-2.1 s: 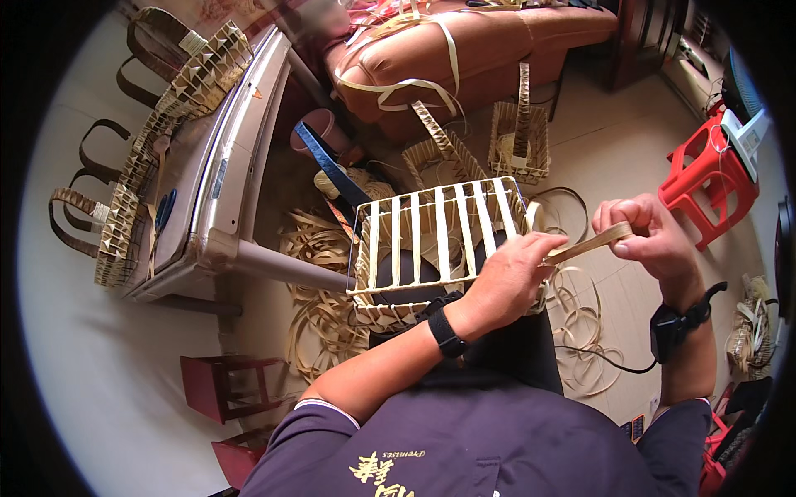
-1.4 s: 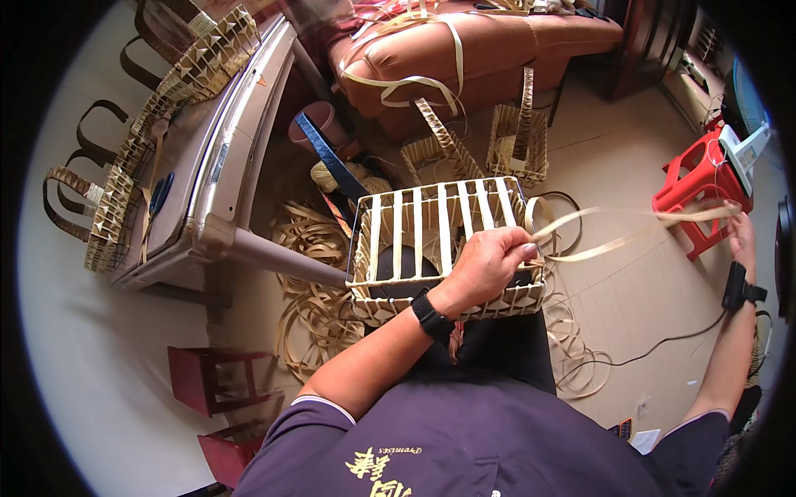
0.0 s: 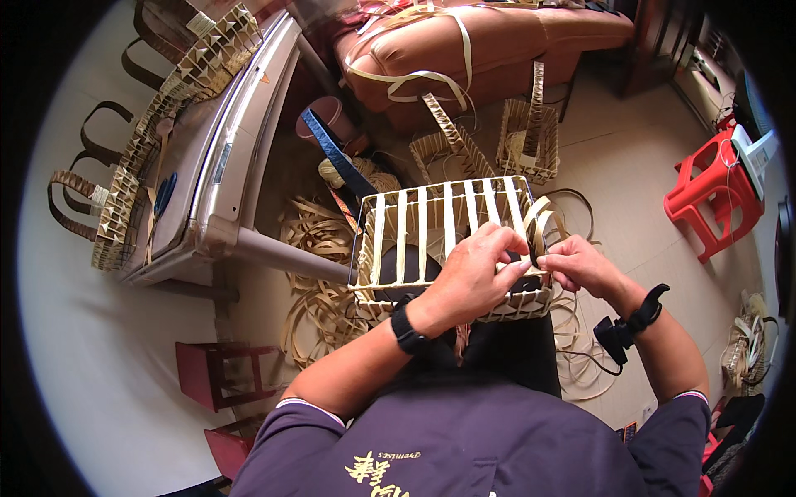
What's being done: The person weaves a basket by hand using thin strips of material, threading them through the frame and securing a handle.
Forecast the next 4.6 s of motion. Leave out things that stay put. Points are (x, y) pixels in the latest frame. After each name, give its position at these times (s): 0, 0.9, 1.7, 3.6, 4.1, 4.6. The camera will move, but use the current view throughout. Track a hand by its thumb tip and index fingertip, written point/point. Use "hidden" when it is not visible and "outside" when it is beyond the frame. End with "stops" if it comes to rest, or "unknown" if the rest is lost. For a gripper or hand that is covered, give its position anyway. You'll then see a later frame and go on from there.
long beige weaving strip: (532, 263) (666, 172) (645, 261) (616, 301) (549, 284) (552, 291)
left hand: (533, 272)/(529, 261) (604, 239)/(597, 253) (534, 309)/(537, 306) (517, 323)/(521, 320) (518, 322)/(522, 319) (519, 322)/(527, 317)

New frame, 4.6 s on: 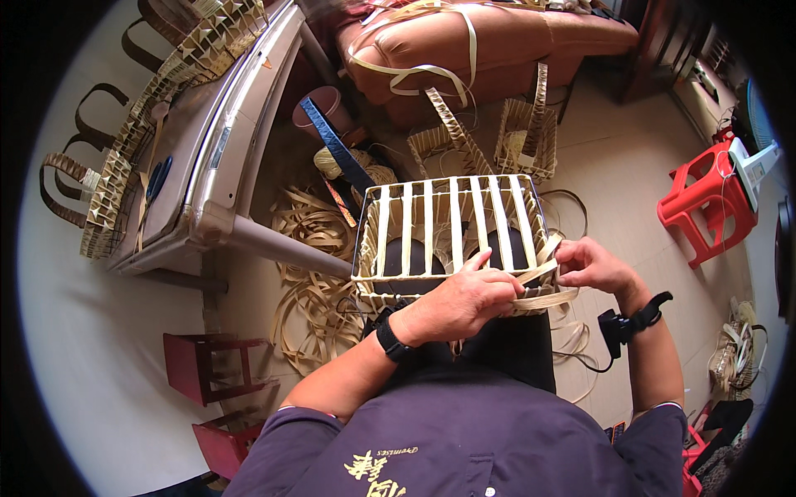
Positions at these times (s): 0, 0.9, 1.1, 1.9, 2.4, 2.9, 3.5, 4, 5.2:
long beige weaving strip: (547, 292) (553, 293) (547, 292) (567, 286) (543, 295) (547, 285) (545, 293) (553, 288) (543, 291)
right hand: (565, 280)/(561, 275) (615, 278)/(617, 279) (633, 290)/(633, 289) (645, 295)/(643, 298) (624, 273)/(615, 267) (601, 274)/(605, 279) (621, 270)/(614, 264) (594, 270)/(591, 269) (675, 293)/(675, 284)

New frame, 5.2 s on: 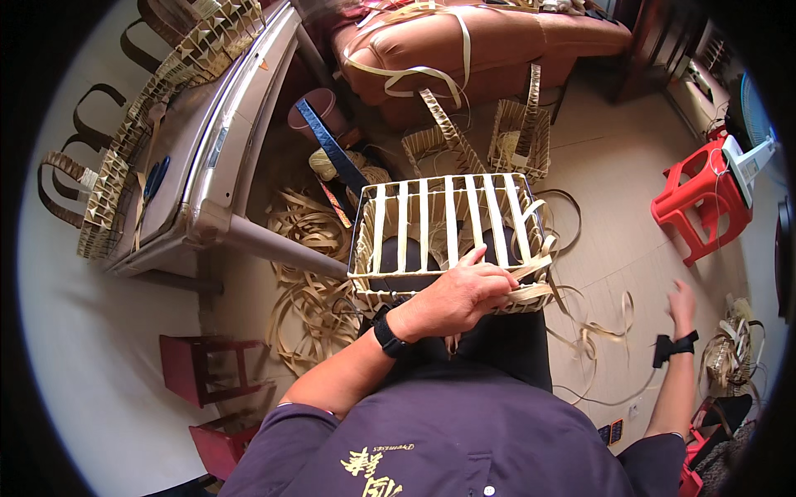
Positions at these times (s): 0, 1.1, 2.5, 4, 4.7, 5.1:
long beige weaving strip: (537, 290) (561, 270) (532, 282) (533, 278) (529, 281) (524, 279)
right hand: (676, 289)/(676, 280) (718, 315)/(719, 312) (666, 279)/(661, 271) (575, 276)/(575, 278) (582, 270)/(577, 257) (570, 267)/(561, 246)

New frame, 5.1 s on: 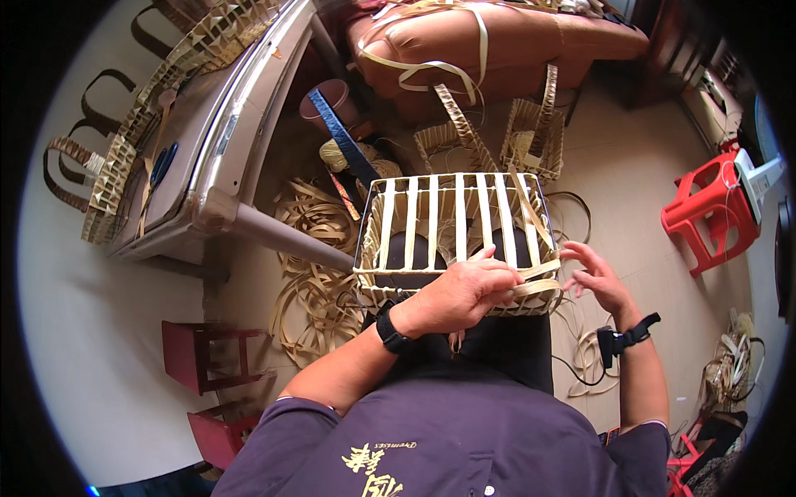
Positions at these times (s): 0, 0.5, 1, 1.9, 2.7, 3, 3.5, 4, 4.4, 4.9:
long beige weaving strip: (542, 285) (554, 289) (550, 287) (570, 191) (548, 203) (546, 211) (542, 210) (517, 202) (522, 205) (529, 203)
left hand: (511, 308)/(522, 303) (519, 310)/(527, 306) (515, 308)/(524, 306) (537, 251)/(538, 267) (540, 225)/(531, 199) (538, 235)/(520, 186) (527, 237)/(528, 221) (489, 201)/(479, 189) (499, 200)/(499, 202) (495, 214)/(495, 207)
right hand: (582, 276)/(575, 254) (602, 280)/(606, 292) (597, 282)/(599, 292) (647, 208)/(646, 202) (558, 249)/(565, 262) (552, 251)/(559, 262) (548, 251)/(553, 261) (545, 244)/(553, 260) (547, 248)/(554, 261) (552, 248)/(559, 262)

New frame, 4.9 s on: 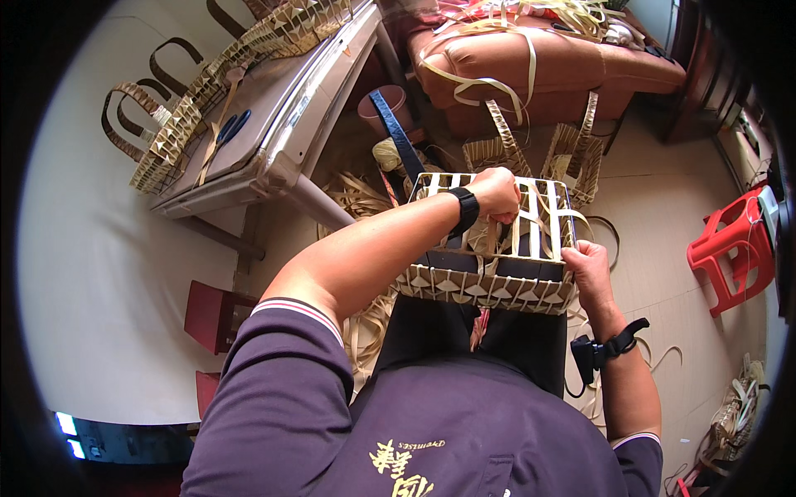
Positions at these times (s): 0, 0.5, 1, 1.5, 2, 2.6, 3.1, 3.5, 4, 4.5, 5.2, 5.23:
woven wire-frame basket: (488, 242) (484, 248) (481, 243) (480, 244) (470, 245) stops
long beige weaving strip: (553, 214) (555, 213) (530, 226) (522, 227) (496, 208) (507, 210) (510, 219) (492, 221) (487, 223) (491, 225) (461, 214) (463, 214)
left hand: (523, 222)/(523, 215) (526, 222)/(526, 190) (511, 223)/(511, 208) (507, 209)/(503, 199) (466, 192)/(464, 182) (484, 218)/(477, 210) (489, 213)/(489, 174) (458, 216)/(455, 207) (462, 206)/(464, 203) (460, 219)/(458, 211) (433, 209)/(436, 203) (431, 212)/(433, 207)

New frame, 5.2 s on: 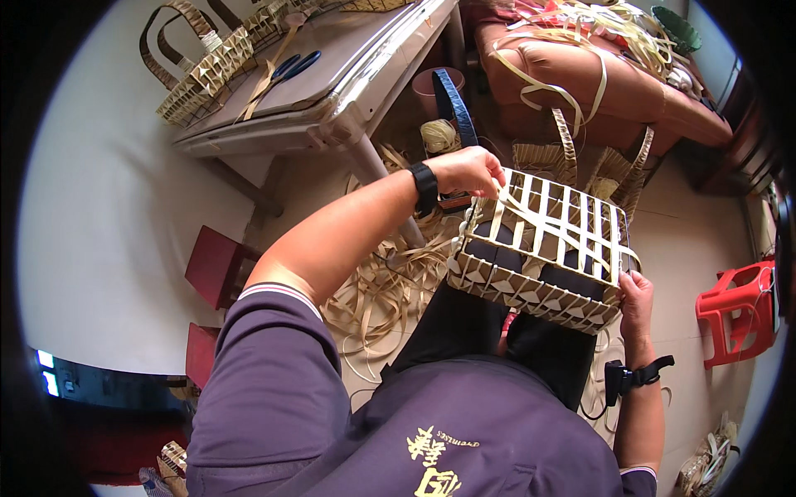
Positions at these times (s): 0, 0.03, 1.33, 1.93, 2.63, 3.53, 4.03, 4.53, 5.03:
long beige weaving strip: (535, 216) (536, 216) (535, 228) (533, 231) (462, 214) (488, 226) (432, 230) (497, 224) (421, 224)
left hand: (510, 204)/(512, 199) (505, 207)/(507, 201) (522, 229)/(524, 185) (513, 241)/(514, 217) (411, 180)/(428, 209) (487, 214)/(479, 218) (328, 252)/(320, 258) (500, 213)/(489, 218) (324, 254)/(317, 259)
right hand: (630, 275)/(632, 293) (631, 275)/(632, 294) (632, 274)/(633, 290) (642, 278)/(636, 287) (641, 280)/(636, 286) (638, 277)/(632, 280) (645, 278)/(639, 278) (651, 281)/(643, 279) (640, 281)/(634, 289)

